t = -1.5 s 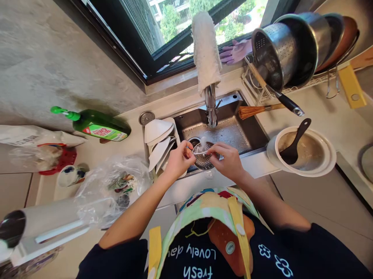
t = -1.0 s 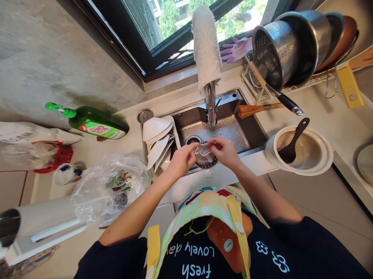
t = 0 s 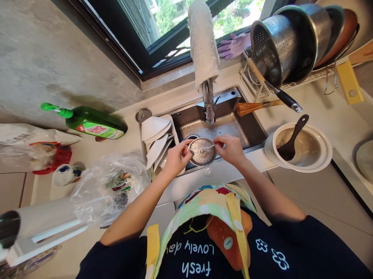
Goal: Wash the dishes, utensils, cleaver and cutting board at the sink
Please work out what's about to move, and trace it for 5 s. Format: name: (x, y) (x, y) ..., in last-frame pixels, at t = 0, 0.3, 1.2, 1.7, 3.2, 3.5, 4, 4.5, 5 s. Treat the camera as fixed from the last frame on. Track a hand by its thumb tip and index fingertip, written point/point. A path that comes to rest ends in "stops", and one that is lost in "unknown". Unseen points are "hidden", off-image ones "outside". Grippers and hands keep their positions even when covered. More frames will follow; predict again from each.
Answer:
round metal sink strainer: (202, 151) (198, 146) (196, 142) (197, 139) (198, 144) (199, 145) (189, 138) (196, 137) (204, 143)
left hand: (189, 153)/(194, 142) (188, 149)/(188, 140) (191, 147)/(189, 141) (193, 146)/(190, 139) (193, 148)/(193, 138) (194, 148)/(196, 142) (184, 146)/(182, 146) (191, 145)/(189, 143) (198, 150)/(197, 149)
right hand: (217, 144)/(213, 146) (214, 151)/(210, 151) (205, 153)/(206, 155) (205, 154)/(199, 152) (201, 146)/(195, 136) (201, 148)/(194, 137) (205, 145)/(206, 141) (202, 152)/(197, 153) (205, 145)/(204, 145)

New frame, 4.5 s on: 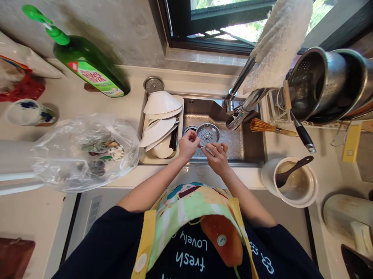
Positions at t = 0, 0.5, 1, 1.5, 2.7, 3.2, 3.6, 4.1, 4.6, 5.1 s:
round metal sink strainer: (207, 135) (211, 144) (209, 143) (202, 137) (192, 135) stops
left hand: (198, 140)/(197, 138) (203, 147)/(202, 147) (201, 146)/(198, 147) (194, 150)/(195, 146) (196, 151)/(194, 144) (196, 151)/(194, 145) (196, 152)/(194, 146) (202, 149)/(202, 146) (205, 151)/(207, 143) (169, 189)/(175, 179)
right hand: (206, 152)/(201, 150) (210, 145)/(208, 145) (209, 144)/(208, 144) (202, 138)/(201, 138) (192, 135)/(192, 138) unknown

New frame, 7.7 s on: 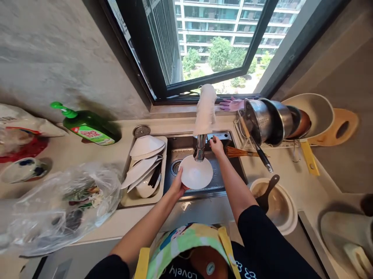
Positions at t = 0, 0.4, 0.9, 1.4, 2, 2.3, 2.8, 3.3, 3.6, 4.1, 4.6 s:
left hand: (183, 166)/(191, 168) (183, 164)/(191, 165) (183, 165)/(190, 166) (187, 166)/(189, 165) (205, 171)/(206, 172) (202, 179)/(205, 175) (200, 182)/(203, 180) (190, 177)/(193, 168) (189, 180)/(192, 171) (184, 180)/(188, 164) (182, 177)/(187, 167)
right hand: (211, 139)/(211, 137) (211, 140)/(209, 141) (211, 141)/(211, 140) (203, 161)/(203, 158) (208, 164)/(203, 163) (207, 167)/(203, 165) (210, 169)/(205, 166) (208, 161)/(210, 160) (212, 137)/(212, 138) (200, 165)/(197, 160) (199, 171)/(193, 164)

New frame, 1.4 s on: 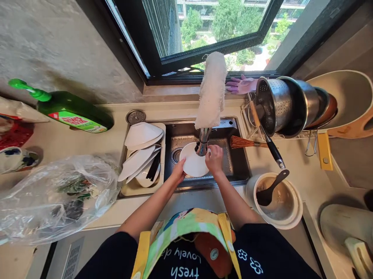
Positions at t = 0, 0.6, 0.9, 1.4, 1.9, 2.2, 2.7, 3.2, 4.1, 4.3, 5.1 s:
white ceramic bowl: (195, 160) (197, 157) (197, 162) (202, 162) (199, 161) (197, 163) (193, 160) (191, 163) (70, 105) (59, 99) (53, 97)
left hand: (187, 158)/(189, 156) (207, 164)/(208, 164) (203, 171)/(206, 166) (201, 174)/(204, 172) (191, 169)/(194, 159) (190, 173)/(193, 163) (185, 173)/(188, 156) (182, 171)/(187, 160) (6, 77)/(4, 79) (22, 80)/(25, 81) (26, 81)/(31, 82)
right hand: (205, 153)/(205, 149) (210, 155)/(205, 154) (209, 159)/(204, 156) (212, 160)/(207, 157) (210, 153)/(212, 151) (215, 126)/(215, 128) (201, 157)/(198, 152) (201, 165)/(194, 156) (80, 116)/(86, 107) (70, 111)/(77, 102) (64, 110)/(72, 101)

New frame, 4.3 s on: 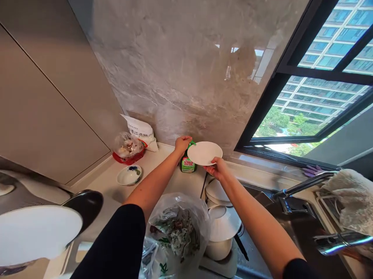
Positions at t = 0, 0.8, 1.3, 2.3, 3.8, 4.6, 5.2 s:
white ceramic bowl: (205, 153) (205, 152) (215, 167) (287, 262) outside outside (316, 278)
left hand: (193, 139)/(192, 139) (194, 139)/(193, 139) (200, 153)/(203, 150) outside outside unknown
right hand: (211, 162)/(210, 156) (211, 162)/(210, 156) (224, 180)/(220, 169) (306, 271)/(284, 253) outside outside/(278, 271) outside/(314, 266)

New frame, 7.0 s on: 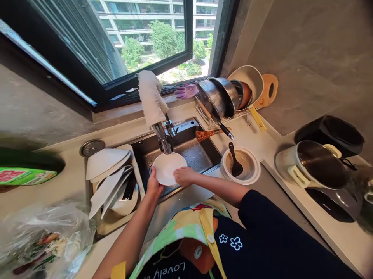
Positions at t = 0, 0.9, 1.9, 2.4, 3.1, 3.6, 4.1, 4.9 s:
white ceramic bowl: (169, 168) (170, 167) (175, 169) (176, 167) (170, 166) (172, 164) (177, 169) (172, 176)
left hand: (157, 166)/(163, 162) (155, 165)/(160, 162) (165, 169)/(169, 165) (162, 168)/(167, 163) (157, 166)/(164, 161) (155, 164)/(164, 160) (162, 167)/(166, 162) (160, 167)/(167, 166)
right hand: (172, 179)/(169, 175) (168, 188)/(162, 178) (176, 179)/(172, 174) (174, 183)/(165, 174) (173, 182)/(167, 177) (167, 186)/(160, 181) (168, 181)/(166, 172) (176, 174)/(167, 171)

